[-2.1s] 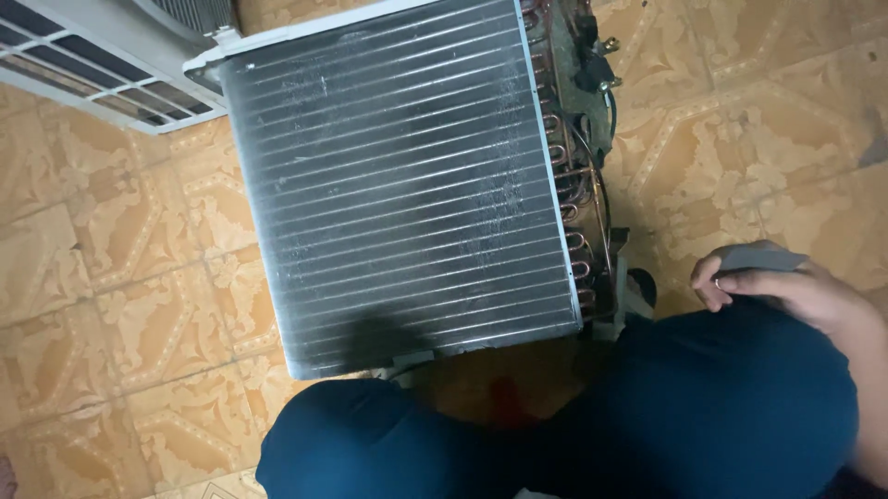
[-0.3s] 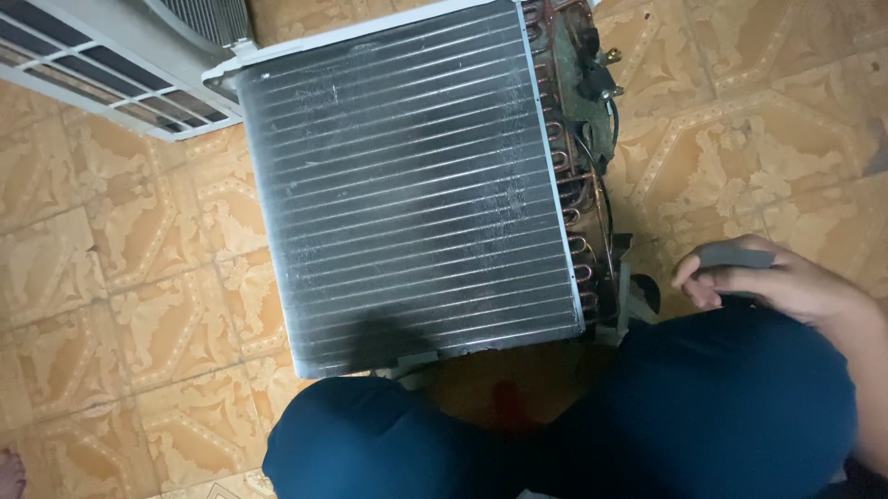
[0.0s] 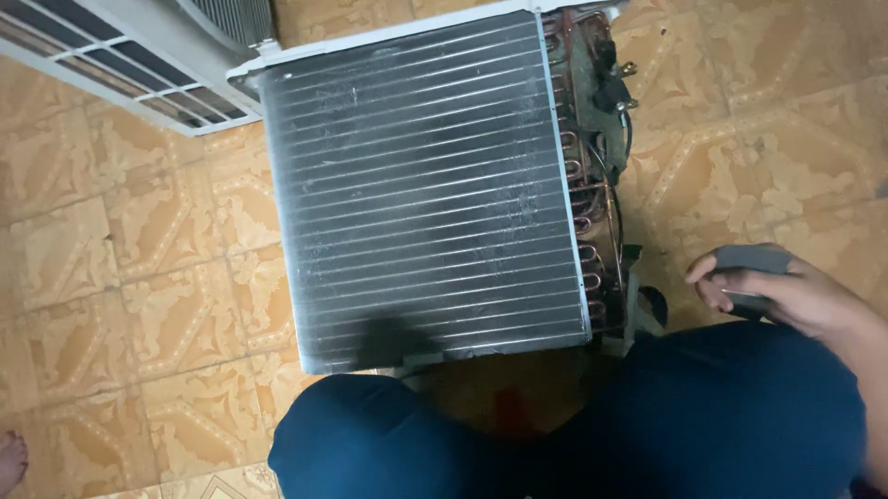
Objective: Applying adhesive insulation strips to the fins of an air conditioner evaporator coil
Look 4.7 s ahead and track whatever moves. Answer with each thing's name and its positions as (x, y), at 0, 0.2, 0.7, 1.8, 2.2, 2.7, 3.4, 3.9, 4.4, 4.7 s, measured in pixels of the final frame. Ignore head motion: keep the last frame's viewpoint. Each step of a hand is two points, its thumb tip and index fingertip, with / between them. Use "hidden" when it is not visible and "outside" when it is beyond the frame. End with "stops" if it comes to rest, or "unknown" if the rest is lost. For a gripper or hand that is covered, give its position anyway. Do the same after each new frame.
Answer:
gray flat strip with white label: (751, 277) (744, 267) (756, 214) (556, 188) (546, 198) (540, 207) (532, 207) (540, 196) (546, 200) (555, 196)
plain gray flat strip: hidden hidden (194, 457) (466, 190) (474, 198) (478, 205) (484, 204) stops
right hand: (721, 282)/(691, 281) (717, 272)/(688, 268) (738, 215)/(725, 204) (531, 185)/(535, 189) (523, 184)/(525, 189) (522, 195)/(527, 187) (519, 196)/(524, 196) (518, 190)/(528, 181) (529, 190)/(537, 174) (532, 195)/(534, 173)

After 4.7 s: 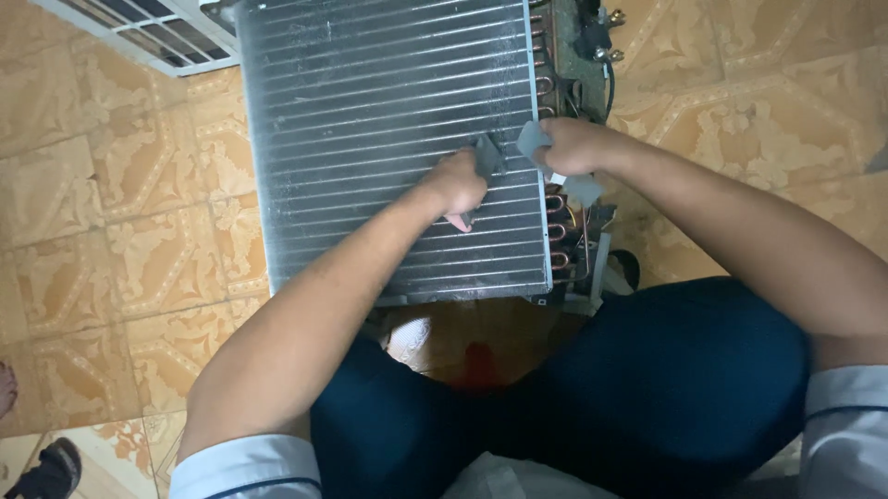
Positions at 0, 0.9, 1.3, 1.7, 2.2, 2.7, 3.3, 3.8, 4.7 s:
gray flat strip with white label: (558, 165) (560, 144) (556, 154) (563, 171) (559, 171) (546, 185) (558, 174) (556, 181) (554, 182)
plain gray flat strip: (480, 176) (452, 162) (480, 163) (480, 172) (481, 174) (488, 183) stops
left hand: (474, 188)/(476, 177) (460, 166)/(461, 156) (477, 169)/(487, 166) (475, 175)/(485, 170) (480, 176)/(489, 165) (487, 184)/(489, 168) (486, 186)/(483, 167) (485, 186)/(488, 175) (485, 183)/(488, 173)
right hand: (533, 162)/(537, 138) (538, 133)/(549, 124) (527, 146)/(536, 146) (536, 162)/(545, 166) (531, 160)/(539, 161) (526, 177)/(535, 161) (522, 169)/(540, 150) (528, 173)/(540, 168) (531, 174)/(539, 165)

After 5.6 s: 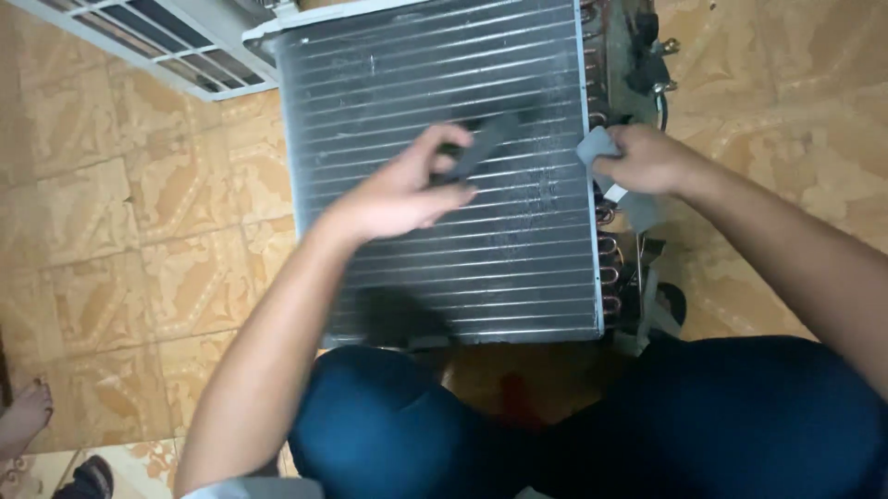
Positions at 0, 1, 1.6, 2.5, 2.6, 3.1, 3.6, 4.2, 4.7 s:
gray flat strip with white label: (616, 180) (585, 183) (591, 154) (569, 174) (565, 174) (571, 181) (574, 198) (569, 202) (587, 201)
plain gray flat strip: (476, 148) (195, 329) (501, 188) (482, 193) (484, 193) (485, 198) (481, 194) (477, 193) (474, 194)
left hand: (463, 190)/(469, 140) (300, 256)/(308, 266) (498, 200)/(493, 203) (483, 195)/(486, 197) (484, 197)/(490, 195) (487, 196)/(496, 194) (482, 195)/(491, 189) (474, 194)/(483, 188) (475, 191)/(480, 189)
right hand: (591, 167)/(600, 150) (564, 168)/(576, 149) (579, 147)/(585, 138) (548, 159)/(580, 171) (542, 161)/(572, 172) (549, 162)/(547, 163) (545, 188)/(560, 190) (540, 193)/(550, 197) (554, 194)/(569, 199)

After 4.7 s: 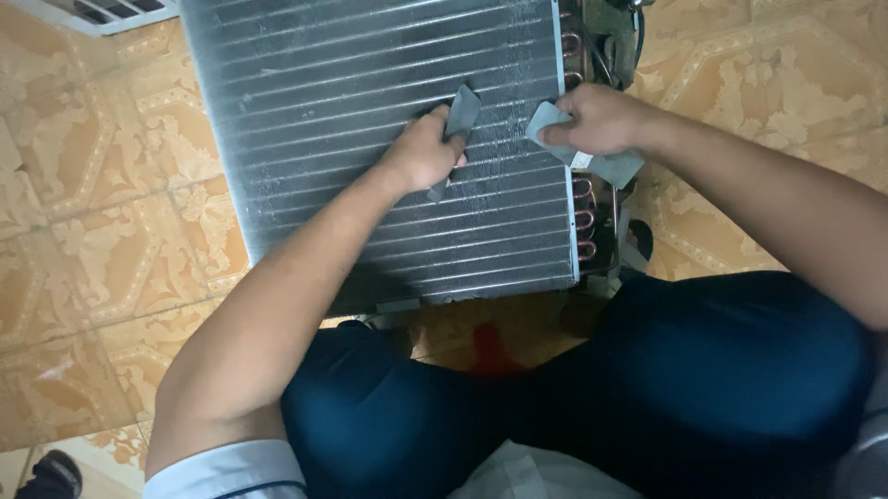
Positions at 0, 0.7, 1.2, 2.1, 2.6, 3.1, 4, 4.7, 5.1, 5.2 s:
gray flat strip with white label: (583, 146) (576, 152) (580, 150) (583, 150) (578, 148) (571, 151) (571, 148) (552, 134) (555, 129) (557, 123)
right hand: (547, 137)/(563, 143) (540, 145)/(551, 148) (543, 143)/(559, 146) (549, 143)/(561, 140) (544, 139)/(555, 141) (538, 141)/(546, 144) (539, 137)/(546, 139) (530, 113)/(529, 118) (523, 117)/(536, 114) (525, 115)/(536, 109)

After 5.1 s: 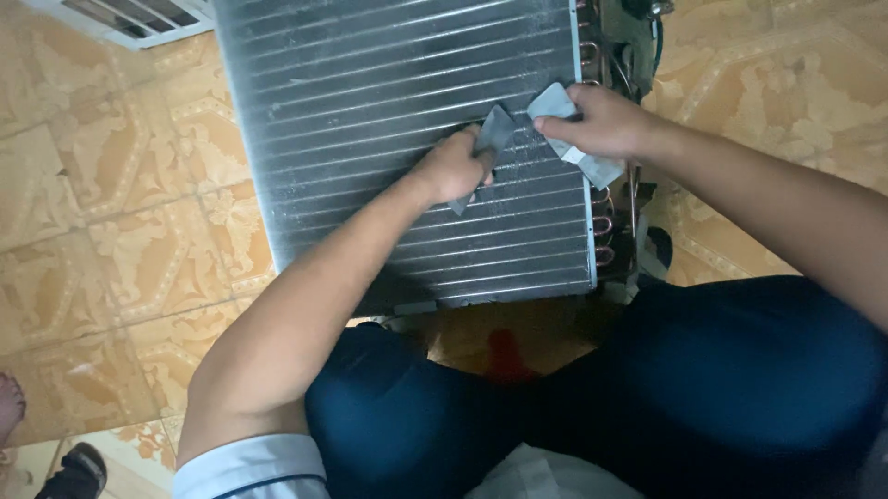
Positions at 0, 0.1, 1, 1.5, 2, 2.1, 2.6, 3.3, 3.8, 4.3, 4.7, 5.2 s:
gray flat strip with white label: (574, 137) (576, 132) (587, 151) (589, 158) (598, 164) (598, 161) (601, 119) (617, 109) (584, 96) (586, 114) (582, 132) (576, 130)
plain gray flat strip: (483, 155) (480, 154) (475, 153) (474, 158) (472, 162) (473, 158) (482, 161) (490, 139) (485, 123) (481, 122) (481, 132) (476, 164)
left hand: (484, 154)/(492, 149) (483, 153)/(490, 146) (479, 157)/(483, 145) (482, 165)/(474, 143) (482, 176)/(470, 147) (483, 177)/(470, 142) (487, 169)/(484, 152) (487, 156)/(489, 135) (479, 143)/(483, 119) (475, 142)/(474, 123) (475, 148)/(476, 121) (477, 171)/(479, 160)
right hand: (542, 125)/(556, 123) (545, 123)/(555, 118) (550, 139)/(553, 143) (546, 150)/(564, 156) (552, 155)/(581, 152) (557, 152)/(583, 150) (575, 113)/(586, 110) (599, 104)/(606, 90) (563, 89)/(584, 50) (563, 119)/(574, 68) (561, 156)/(557, 93) (552, 153)/(558, 96)

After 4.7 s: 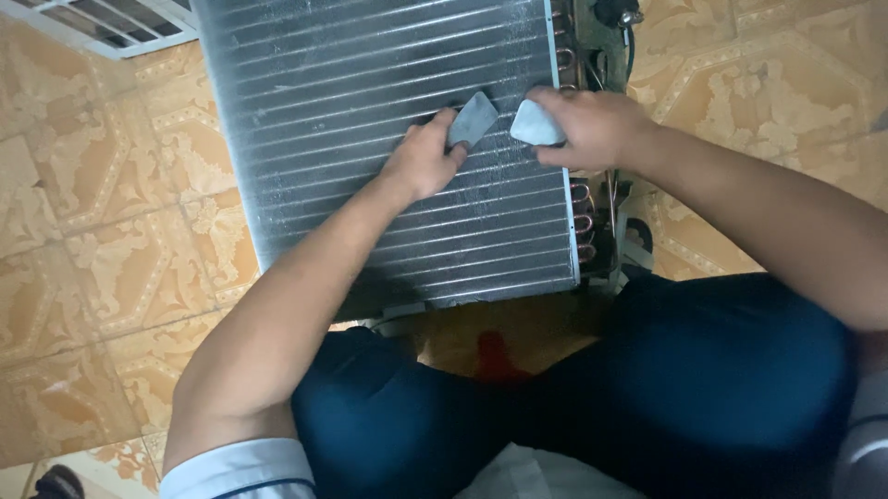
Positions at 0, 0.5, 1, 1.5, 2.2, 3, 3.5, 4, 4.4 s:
gray flat strip with white label: (561, 133) (555, 131) (550, 140) (555, 156) (553, 177) stops
plain gray flat strip: (462, 134) (458, 167) (459, 162) (457, 177) (463, 184) (470, 183) stops
left hand: (457, 151)/(457, 124) (460, 173)/(462, 163) (460, 170)/(463, 151) (466, 184)/(463, 172) (472, 190)/(467, 175) (471, 187)/(471, 178) (471, 185)/(469, 175) (477, 180)/(476, 163) (472, 183)/(470, 172)
right hand: (541, 157)/(536, 95) (532, 154)/(537, 98) (527, 150)/(529, 107) (529, 158)/(534, 138) (525, 164)/(534, 162) (525, 160)/(530, 159) (520, 162)/(528, 159) stops

